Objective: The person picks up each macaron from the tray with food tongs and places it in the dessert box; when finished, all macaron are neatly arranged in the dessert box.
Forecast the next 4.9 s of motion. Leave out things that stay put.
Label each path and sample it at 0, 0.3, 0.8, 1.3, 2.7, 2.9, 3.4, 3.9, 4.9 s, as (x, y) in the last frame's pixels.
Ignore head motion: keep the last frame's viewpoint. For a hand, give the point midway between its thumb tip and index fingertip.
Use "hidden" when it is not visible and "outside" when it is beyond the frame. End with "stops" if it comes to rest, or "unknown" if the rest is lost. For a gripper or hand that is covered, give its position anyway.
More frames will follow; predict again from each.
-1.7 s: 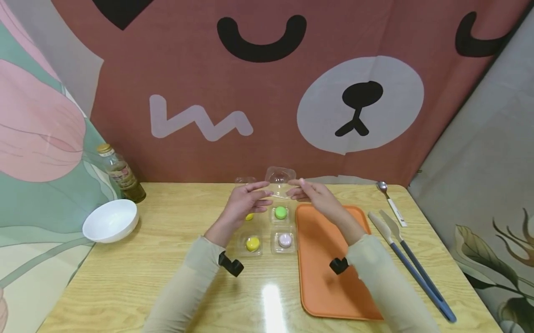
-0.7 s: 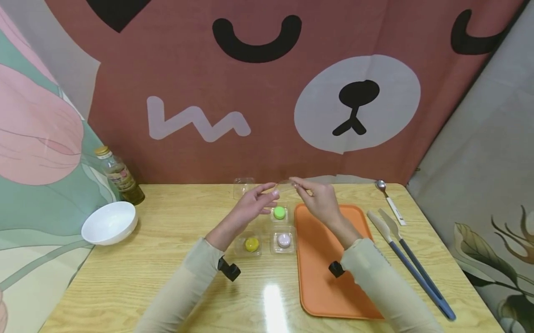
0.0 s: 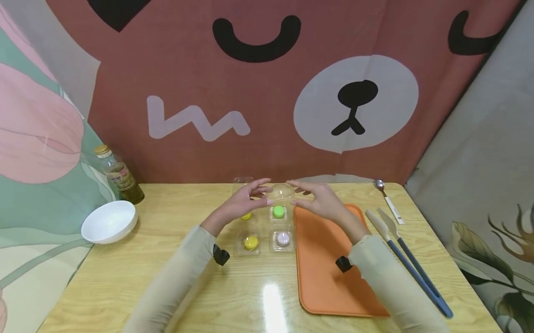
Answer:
clear plastic dome lid: (280, 193) (280, 195) (279, 200) (279, 206) (278, 210) stops
left hand: (276, 190) (276, 192) (277, 199) (276, 203) (276, 209) (276, 209) (275, 211) (276, 211) (229, 184)
right hand: (290, 192) (289, 194) (287, 199) (285, 204) (286, 212) (286, 212) (285, 213) (285, 212) (269, 206)

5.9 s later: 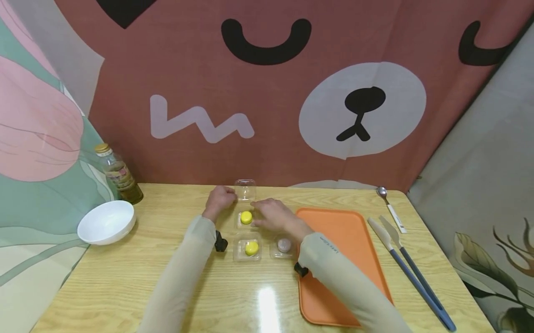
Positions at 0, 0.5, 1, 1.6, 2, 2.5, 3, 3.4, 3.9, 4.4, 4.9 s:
clear plastic dome lid: (245, 191) (247, 190) (251, 182) (251, 183) (254, 186) (257, 186) (260, 188) (257, 191) (254, 196) (252, 202) (248, 205)
left hand: (237, 195) (239, 191) (241, 184) (242, 186) (249, 192) (256, 193) (253, 188) (251, 188) (251, 192) (248, 198) (245, 201)
right hand: (253, 214) (253, 214) (253, 211) (265, 189) (267, 188) (270, 187) (270, 187) (268, 190) (265, 194) (259, 202) (255, 205)

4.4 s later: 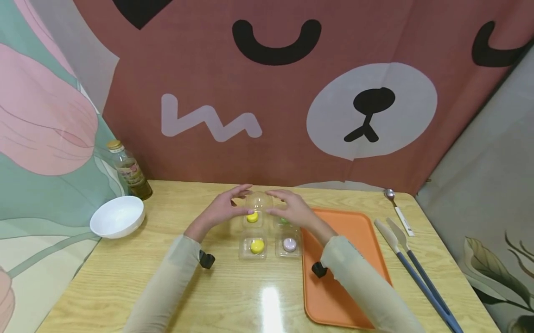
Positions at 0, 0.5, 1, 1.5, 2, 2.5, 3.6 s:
clear plastic dome lid: (259, 201) (254, 204) (253, 209) (253, 213) stops
left hand: (255, 197) (252, 200) (251, 206) (250, 210) stops
right hand: (266, 201) (262, 204) (261, 207) (259, 212) stops

